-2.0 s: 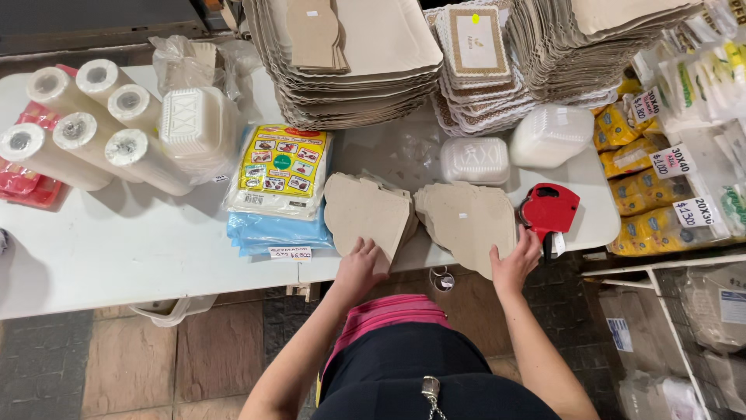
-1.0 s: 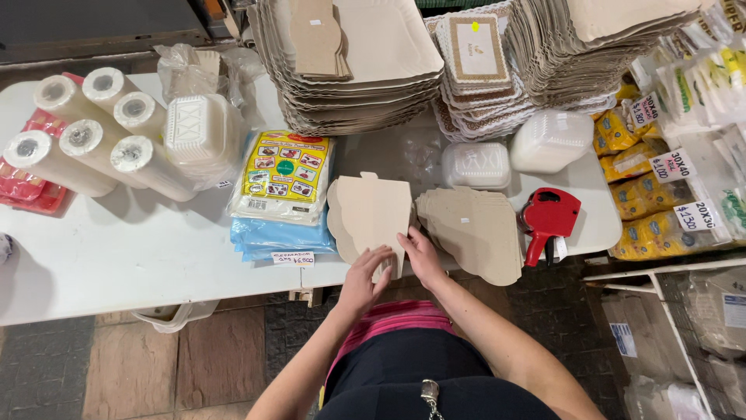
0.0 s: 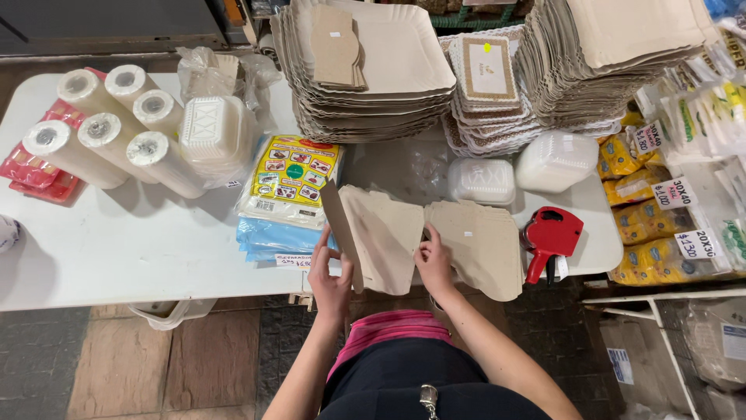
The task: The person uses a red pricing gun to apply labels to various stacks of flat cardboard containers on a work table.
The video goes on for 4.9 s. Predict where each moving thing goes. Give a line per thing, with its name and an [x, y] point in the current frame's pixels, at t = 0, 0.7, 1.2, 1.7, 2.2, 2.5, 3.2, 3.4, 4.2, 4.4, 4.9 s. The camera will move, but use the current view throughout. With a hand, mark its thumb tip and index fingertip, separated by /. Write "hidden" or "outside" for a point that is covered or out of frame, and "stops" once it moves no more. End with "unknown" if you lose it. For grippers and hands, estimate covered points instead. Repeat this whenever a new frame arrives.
red pricing gun: [552, 234] [552, 234] [552, 234] [552, 233] [555, 240] [596, 259] [476, 253] [457, 252] [449, 268] [462, 280] [576, 252]
flat scalloped cardboard cone: [373, 239] [433, 208] [439, 231] [431, 237] [429, 233] [432, 227] [425, 224] [419, 224] [434, 221] [437, 220] [392, 243]
left hand: [342, 255]/[341, 261] [405, 225]/[340, 195] [389, 229]/[384, 221] [387, 240]/[384, 233] [382, 237]/[380, 227] [390, 230]/[387, 226] [394, 228]/[389, 228] [393, 229]/[389, 227] [394, 231]/[393, 220] [391, 229]/[389, 218] [353, 254]/[348, 245]
right hand: [418, 250]/[428, 223] [472, 237]/[479, 222] [511, 244]/[514, 234] [522, 252]/[551, 264] [534, 267]/[562, 264] [575, 294]/[578, 277] [462, 295]/[451, 291] [448, 295]/[441, 291] [437, 311]/[442, 316] [450, 325]/[453, 321] [554, 283]/[576, 284]

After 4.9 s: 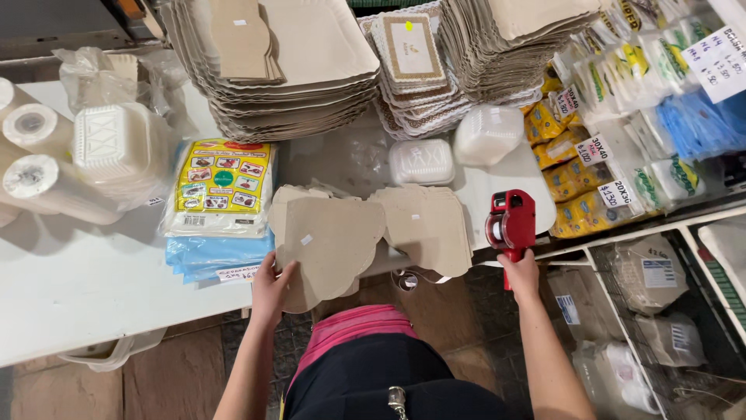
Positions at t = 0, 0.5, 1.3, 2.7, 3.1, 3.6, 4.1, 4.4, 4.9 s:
red pricing gun: [511, 224] [497, 213] [493, 205] [493, 205] [493, 205] [493, 205] [493, 205] [495, 201] [528, 218]
flat scalloped cardboard cone: [328, 247] [322, 248] [376, 241] [425, 231] [439, 216] stops
flat scalloped cardboard cone: [289, 198] [289, 198] [289, 198] [289, 198] [329, 247] [354, 233] [362, 222] [375, 230] [357, 213]
left hand: [294, 262]/[288, 252] [282, 276]/[275, 267] [348, 256]/[344, 239] [326, 298]/[342, 263] [353, 276]/[351, 281] [302, 240]/[301, 247] [342, 245]/[339, 241] [352, 258]/[350, 257] [344, 239]/[346, 246]
right hand: [495, 256]/[514, 253] [472, 235]/[494, 234] [419, 250]/[430, 215] [404, 264]/[408, 229] [367, 253]/[362, 254] [397, 253]/[406, 256] [468, 210]/[488, 209] [470, 219]/[499, 228] [507, 251]/[512, 241]

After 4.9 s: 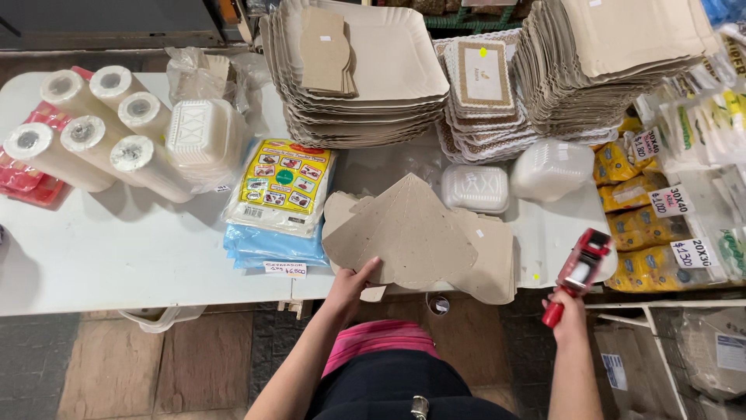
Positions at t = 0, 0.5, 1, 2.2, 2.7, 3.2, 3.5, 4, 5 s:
red pricing gun: [580, 266] [491, 304] [442, 280] [560, 258] [544, 247] stops
flat scalloped cardboard cone: [401, 237] [411, 240] [416, 254] [377, 258] [372, 259] [419, 261] [472, 252] [470, 265] [470, 265]
flat scalloped cardboard cone: [339, 211] [339, 211] [339, 211] [339, 211] [339, 211] [339, 211] [339, 211] [339, 211] [368, 251]
left hand: [383, 257]/[383, 263] [395, 259]/[396, 266] [404, 270]/[403, 263] [354, 280]/[346, 269] [350, 283]/[344, 272] [383, 281]/[374, 268] [391, 290]/[379, 258] [373, 308]/[374, 267] [393, 292]/[378, 289]
right hand: [551, 296]/[558, 286] [462, 337]/[459, 322] [429, 319]/[427, 320] [532, 278]/[562, 285] [517, 268]/[552, 271] [453, 283]/[469, 251] [499, 274]/[519, 262] [488, 279]/[517, 265] [385, 274]/[389, 261]

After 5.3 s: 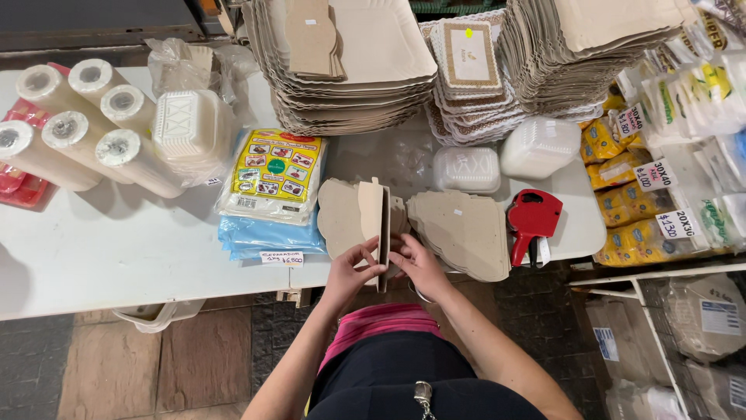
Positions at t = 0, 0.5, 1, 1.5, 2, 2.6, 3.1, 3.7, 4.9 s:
red pricing gun: [533, 217] [533, 217] [533, 217] [533, 217] [534, 214] [569, 223] [519, 269] [444, 254] [551, 233]
flat scalloped cardboard cone: [373, 224] [356, 229] [398, 199] [450, 220] [426, 215] [412, 216] [434, 214] [431, 217] [370, 235]
left hand: [388, 270]/[375, 268] [322, 256]/[322, 262] [409, 254]/[405, 258] [396, 230]/[387, 207] [383, 240]/[383, 235] [371, 236]/[368, 233] [394, 229]/[393, 230] [397, 236]/[400, 233] [341, 253]/[338, 248]
right hand: [381, 254]/[395, 233] [382, 257]/[402, 233] [390, 275]/[411, 226] [477, 253]/[478, 245] [518, 239]/[545, 245] [549, 256]/[550, 256] [491, 305]/[487, 305] [444, 296]/[442, 284] [530, 265]/[548, 264]

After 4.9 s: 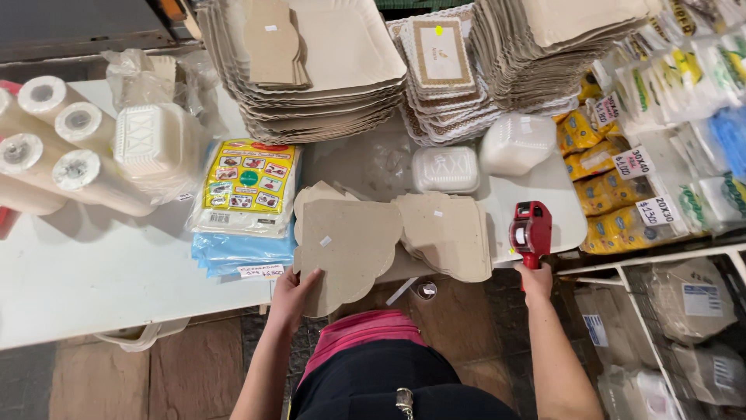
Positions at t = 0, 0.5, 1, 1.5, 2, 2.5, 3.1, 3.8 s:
red pricing gun: [532, 231] [520, 211] stops
flat scalloped cardboard cone: [345, 251] [337, 263] [370, 253] [453, 225] [443, 235] stops
flat scalloped cardboard cone: [317, 194] [317, 194] [317, 194] [317, 194] [317, 194] [317, 194] [317, 194] [353, 254]
left hand: [319, 269]/[316, 263] [314, 285]/[310, 282] [349, 270]/[345, 264] [335, 272]/[331, 260] [352, 295]/[349, 274] [353, 285]/[340, 248] [359, 284]/[346, 250] [377, 283]/[378, 255]
right hand: [513, 264]/[530, 262] [494, 241]/[521, 238] [488, 228]/[500, 220] [497, 250]/[510, 243] [471, 260]/[496, 248] [435, 257]/[452, 236] [403, 279]/[408, 260] [379, 251]/[383, 255]

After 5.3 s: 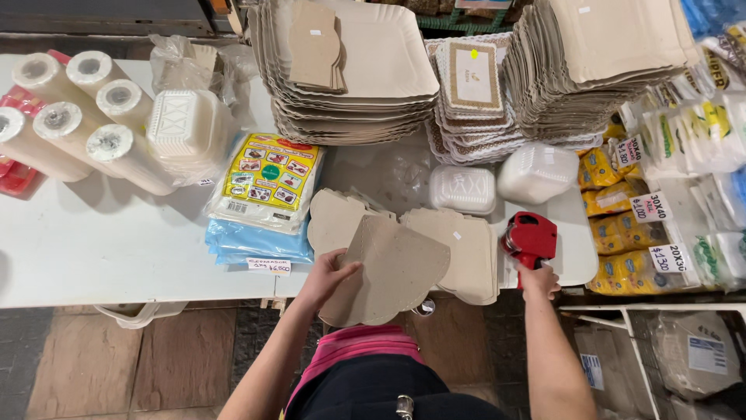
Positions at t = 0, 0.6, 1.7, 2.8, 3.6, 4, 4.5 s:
red pricing gun: [530, 238] [514, 279] [474, 297] [533, 250] [525, 243] stops
flat scalloped cardboard cone: [385, 268] [399, 254] [397, 250] [359, 258] [427, 256] [452, 252] [452, 252]
left hand: [363, 266]/[363, 256] [376, 247]/[380, 240] [367, 238]/[376, 232] [329, 255]/[334, 244] [375, 239]/[372, 222] [357, 307]/[366, 268] [349, 281]/[357, 276]
right hand: [513, 262]/[542, 263] [501, 332]/[483, 305] [478, 353]/[471, 340] [509, 270]/[538, 275] [478, 268]/[491, 244] [478, 279]/[506, 267] [436, 281]/[446, 263]

